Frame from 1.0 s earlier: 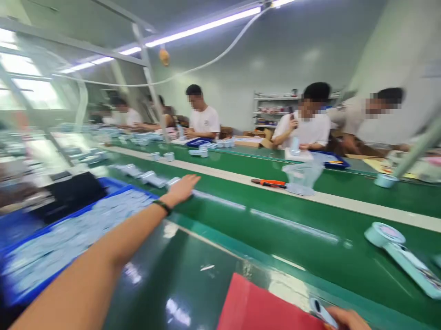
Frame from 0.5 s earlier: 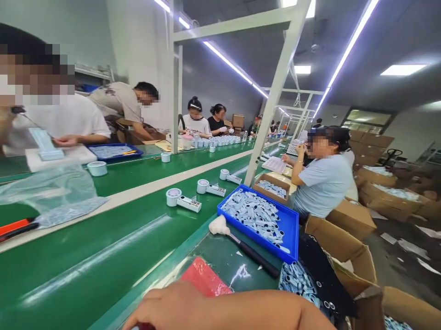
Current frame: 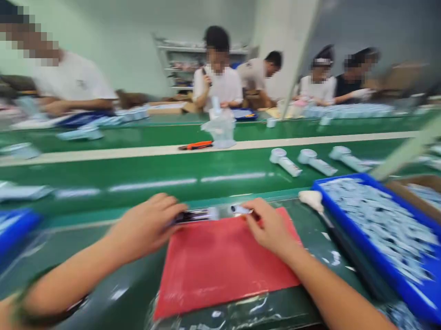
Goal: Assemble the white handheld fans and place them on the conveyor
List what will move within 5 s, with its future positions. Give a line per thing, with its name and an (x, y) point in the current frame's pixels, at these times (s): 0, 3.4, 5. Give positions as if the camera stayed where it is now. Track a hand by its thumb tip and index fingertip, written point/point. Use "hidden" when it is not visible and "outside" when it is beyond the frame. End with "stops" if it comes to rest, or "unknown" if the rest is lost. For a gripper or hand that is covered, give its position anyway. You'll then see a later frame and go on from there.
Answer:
white handheld fan: (191, 216) (226, 254) hidden
small white cover with black oval: (240, 210) (227, 243) hidden
left hand: (197, 219)/(201, 209) (226, 256)/(235, 243) unknown
right hand: (246, 216)/(237, 213) (223, 255)/(217, 238) (330, 186)/(335, 184)

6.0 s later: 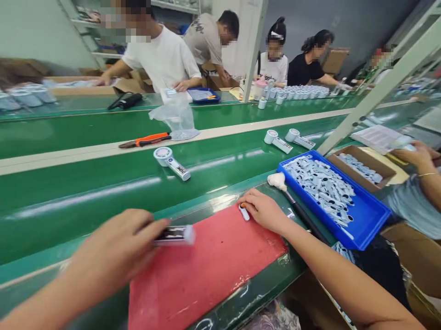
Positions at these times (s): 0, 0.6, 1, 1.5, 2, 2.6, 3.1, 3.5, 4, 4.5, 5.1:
white handheld fan: (165, 236) (210, 246) (209, 257) (207, 256) (207, 257) (197, 255) (196, 256) (202, 259) (206, 268) (205, 264) (204, 269)
small white cover with black oval: (244, 212) (237, 220) (220, 241) (222, 241) (221, 237) (207, 248) (206, 249) (210, 254) (213, 260) (212, 263) (210, 268)
left hand: (156, 239)/(167, 229) (204, 255)/(204, 242) (217, 248)/(220, 235) (215, 246)/(220, 235) (218, 250)/(215, 222) (206, 258)/(208, 243) (201, 252)/(208, 248) (204, 258)/(208, 255) (205, 272)/(212, 263) (207, 268)/(213, 257) (202, 279)/(205, 266)
right hand: (246, 202)/(239, 205) (244, 222)/(240, 220) (228, 245)/(227, 242) (231, 242)/(225, 240) (233, 240)/(227, 237) (213, 249)/(214, 249) (213, 250)/(215, 250) (217, 252)/(211, 246) (218, 264)/(206, 256) (221, 268)/(207, 250) (222, 268)/(209, 252)

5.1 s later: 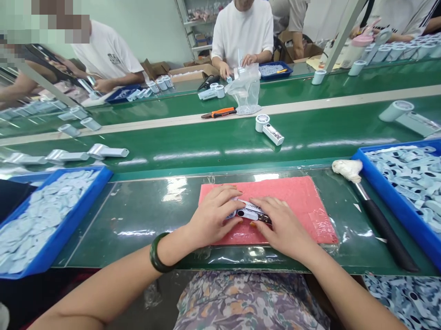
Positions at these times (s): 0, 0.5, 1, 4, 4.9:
white handheld fan: (243, 212) (239, 199) (246, 197) (263, 188) (270, 210)
small white cover with black oval: (248, 214) (248, 198) (253, 199) (258, 192) (270, 212)
dark metal tweezers: hidden hidden hidden outside (298, 215)
left hand: (241, 216)/(245, 208) (243, 201)/(246, 195) (244, 198)/(251, 188) (263, 201)/(260, 193) (266, 223)/(276, 176)
right hand: (257, 220)/(249, 203) (255, 203)/(248, 196) (257, 207)/(250, 195) outside/(431, 214) (297, 216)/(293, 227)

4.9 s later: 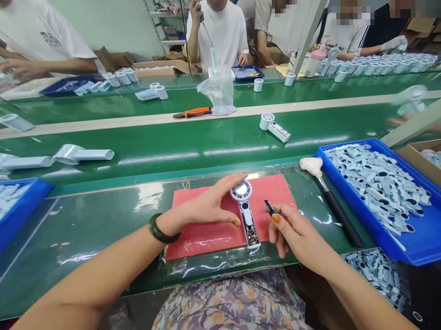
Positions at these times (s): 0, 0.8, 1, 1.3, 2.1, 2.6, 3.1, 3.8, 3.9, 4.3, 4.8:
white handheld fan: (246, 212) (254, 210) (255, 210) (256, 209) (256, 210) (245, 211) (232, 215) (233, 217) (234, 217) (236, 216) (237, 213)
small white cover with black oval: (247, 214) (257, 213) (258, 212) (259, 212) (258, 211) (246, 211) (233, 217) (235, 221) (236, 221) (239, 219) (242, 218)
dark metal tweezers: (273, 214) (271, 214) (270, 213) (270, 213) (265, 208) (267, 206) (263, 220) (254, 223) (255, 222) stops
left hand: (243, 226)/(250, 177) (256, 216)/(251, 180) (257, 216)/(252, 180) (258, 215)/(252, 180) (256, 214)/(253, 176) (248, 212)/(241, 197) (224, 208)/(244, 212) (227, 211)/(243, 218) (228, 211)/(244, 218) (234, 211)/(246, 219) (240, 214)/(240, 216)
right hand: (271, 215)/(269, 226) (270, 216)/(277, 230) (270, 215)/(280, 228) (271, 214)/(274, 226) (265, 209)/(270, 221) (262, 210)/(256, 205) (260, 227)/(255, 234) (250, 225)/(246, 240) (250, 226)/(245, 239) (253, 226)/(248, 239) (255, 226)/(249, 237)

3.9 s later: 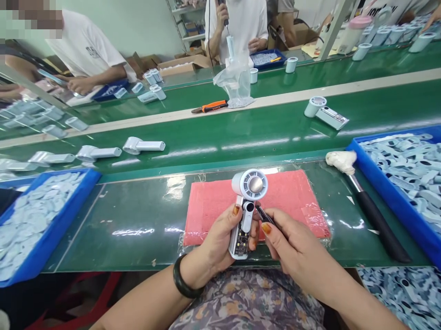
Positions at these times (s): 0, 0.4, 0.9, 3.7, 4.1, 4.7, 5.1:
white handheld fan: (246, 212) (248, 211) (249, 208) hidden (245, 189) (254, 195) (255, 195)
dark metal tweezers: (267, 219) (271, 220) (271, 218) (296, 197) (338, 213) (272, 167) (273, 176)
left hand: (239, 205)/(256, 214) (245, 206)/(258, 214) (251, 209)/(253, 211) unknown
right hand: (262, 222)/(257, 235) (265, 223)/(259, 235) (267, 223)/(261, 233) (307, 211)/(314, 204) (378, 199)/(366, 200) (295, 135)/(290, 131) (296, 141)/(291, 136)

